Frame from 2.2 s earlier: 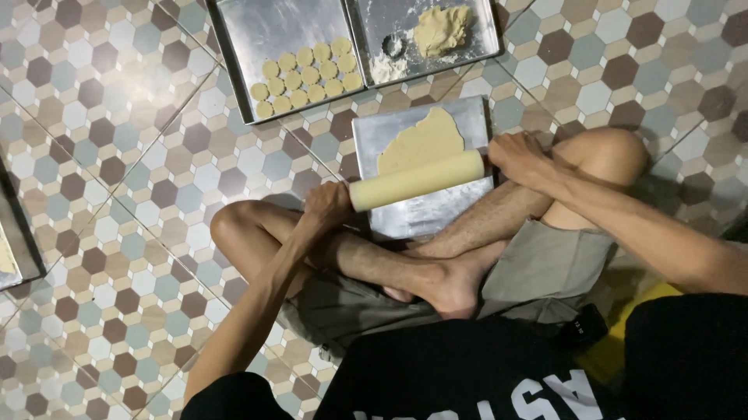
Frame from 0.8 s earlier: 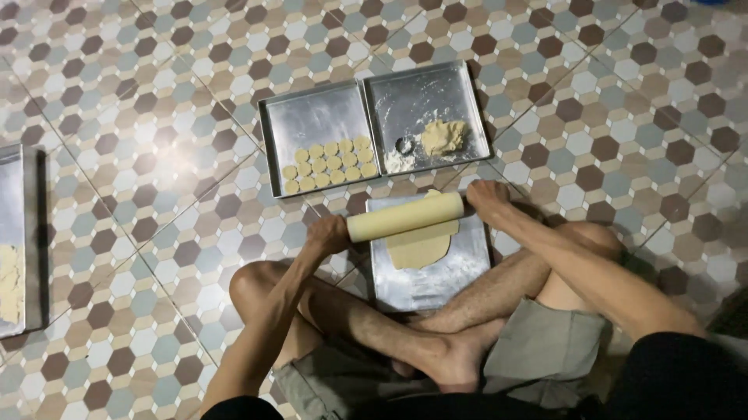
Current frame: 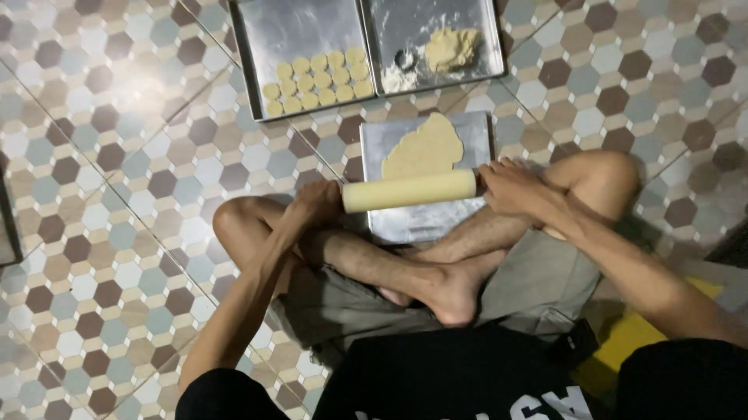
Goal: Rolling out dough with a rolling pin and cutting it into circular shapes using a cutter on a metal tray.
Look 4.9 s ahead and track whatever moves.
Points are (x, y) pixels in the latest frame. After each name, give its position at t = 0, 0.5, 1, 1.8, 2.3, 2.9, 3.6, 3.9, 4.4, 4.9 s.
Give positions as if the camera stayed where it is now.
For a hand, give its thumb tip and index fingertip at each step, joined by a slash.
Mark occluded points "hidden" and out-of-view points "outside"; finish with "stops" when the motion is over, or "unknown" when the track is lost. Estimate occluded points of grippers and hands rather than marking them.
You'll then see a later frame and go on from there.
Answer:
pale yellow rolling pin with wooden handles: (409, 190) (401, 178) (397, 158) (390, 157) (384, 165) (378, 172) (363, 157) (359, 195) (349, 192) (329, 181)
flat sheet of dough: (423, 157) (433, 143) (431, 171) (431, 175) (428, 176) (431, 155) (425, 175) (427, 168) (433, 161) (433, 161)
left hand: (341, 209)/(330, 203) (338, 208)/(325, 187) (322, 170)/(314, 173) (320, 160)/(316, 158) (319, 170)/(313, 159) (308, 177)/(298, 173) (295, 161)/(284, 161) (295, 198)/(283, 196) (285, 193)/(276, 189) (257, 182)/(250, 179)
right hand: (489, 190)/(489, 178) (470, 138)/(479, 164) (478, 111)/(482, 121) (469, 120)/(473, 131) (466, 129)/(463, 128) (459, 139)/(459, 141) (438, 119)/(441, 142) (433, 165)/(438, 183) (425, 166)/(429, 187) (407, 159)/(411, 178)

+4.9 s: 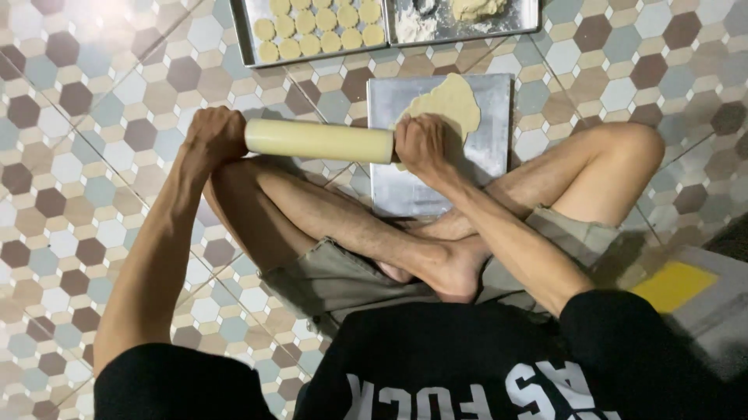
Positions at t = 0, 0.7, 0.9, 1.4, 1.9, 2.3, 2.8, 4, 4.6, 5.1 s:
pale yellow rolling pin with wooden handles: (319, 141) (462, 63) (599, 8) (696, 6) (584, 27) (502, 56) (548, 30) (567, 27) (560, 36) (560, 43)
left hand: (240, 138)/(232, 135) (354, 15)/outside (409, 57)/(388, 13) (469, 153)/(465, 102) (516, 99)/(509, 81) (509, 83)/(488, 69) (487, 59)/(478, 36) (411, 117)/(407, 108) (421, 119)/(415, 113) (418, 130)/(414, 124)
right hand: (404, 120)/(408, 141) (498, 115)/(521, 78) (569, 71)/(574, 73) (707, 49)/(618, 58) (591, 88)/(526, 114) (504, 143)/(494, 140) (530, 95)/(525, 93) (536, 84)/(568, 62) (529, 88)/(566, 58) (449, 105)/(457, 77)

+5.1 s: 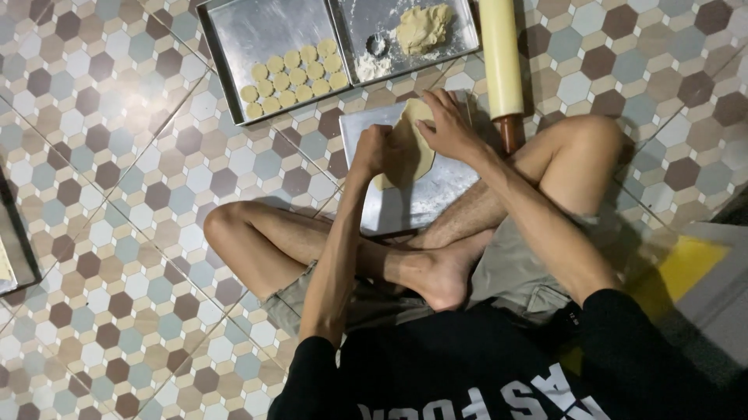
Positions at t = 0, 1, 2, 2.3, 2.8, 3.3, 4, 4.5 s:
flat sheet of dough: (408, 144) (400, 99) (397, 128) (394, 127) (395, 130) (395, 130) (395, 130) (402, 135)
left hand: (398, 149)/(394, 145) (387, 114)/(390, 113) (397, 161)/(372, 123) (411, 173)/(396, 132) (382, 170)/(356, 142) (451, 152)/(440, 114) (417, 136)/(401, 103) (385, 128)/(372, 122)
right hand: (417, 122)/(419, 95) (435, 108)/(418, 103) (414, 160)/(424, 120) (399, 168)/(402, 125) (424, 143)/(436, 110) (456, 107)/(471, 80) (429, 134)/(433, 112) (425, 136)/(436, 122)

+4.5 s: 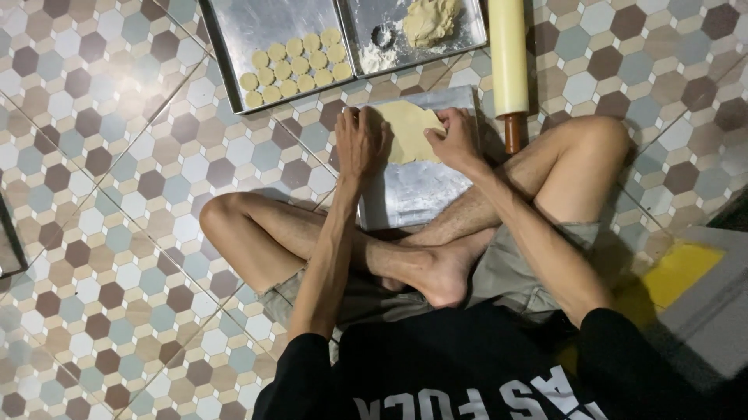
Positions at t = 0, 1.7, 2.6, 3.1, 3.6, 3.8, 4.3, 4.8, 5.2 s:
small round metal cutter: (383, 36) hidden (373, 28) (370, 32) (362, 48) (361, 55) (362, 63) (371, 23) (382, 35)
left hand: (387, 123)/(374, 117) (444, 156)/(435, 117) (395, 59)/(391, 34) (369, 41)/(359, 27) (347, 57)/(363, 36) (352, 54)/(360, 43) (353, 49)/(362, 49) (364, 45)/(369, 14) (362, 42)/(380, 17)

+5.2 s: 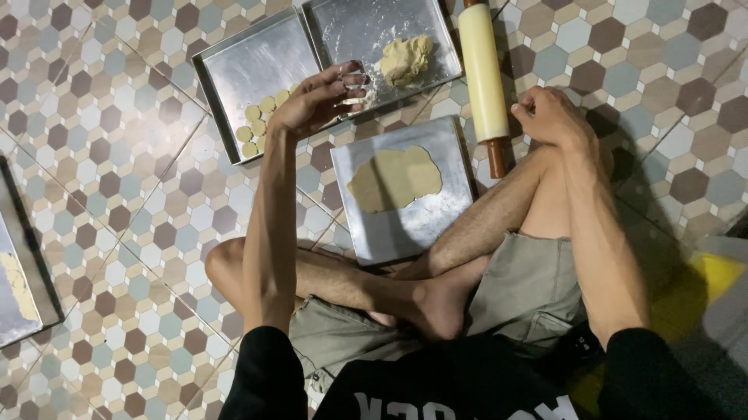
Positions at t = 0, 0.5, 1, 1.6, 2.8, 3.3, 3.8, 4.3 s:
small round metal cutter: (355, 82) (399, 132) (423, 157) (421, 161) (435, 169) (438, 171) (431, 172) (431, 172)
left hand: (343, 88)/(359, 64) (389, 142)/(399, 130) (428, 184)/(425, 158) (418, 171)/(412, 148) (435, 177)/(429, 160) (441, 180)/(431, 171) (366, 175)/(362, 165) (364, 171)/(360, 164)
right hand: (520, 109)/(528, 109) (522, 102)/(528, 101) (451, 149)/(450, 144) (433, 153)/(427, 156) (447, 167)/(453, 168) (449, 170)/(461, 172) (424, 133)/(430, 129) (400, 125)/(406, 120)

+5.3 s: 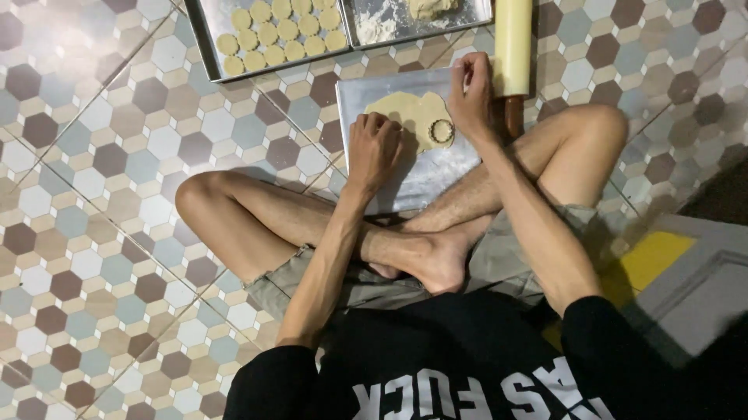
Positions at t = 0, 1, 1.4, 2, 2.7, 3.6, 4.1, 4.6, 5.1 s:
small round metal cutter: (442, 132) (438, 128) (438, 128) (442, 127) (441, 127) (436, 133) (438, 119) (436, 118) (432, 116)
left hand: (402, 135)/(396, 129) (432, 120)/(427, 125) (436, 121)/(429, 128) (440, 127)/(436, 123) (429, 126)/(429, 124) (429, 144)/(424, 141) (435, 135)/(437, 124) (438, 132)/(431, 137) (434, 141)/(432, 138)
right hand: (456, 69)/(456, 70) (453, 120)/(444, 119) (447, 116)/(445, 119) (453, 131)/(458, 133) (454, 132)/(453, 131) (434, 145)/(437, 149) (448, 140)/(445, 114) (436, 140)/(449, 139) (439, 145)/(449, 145)

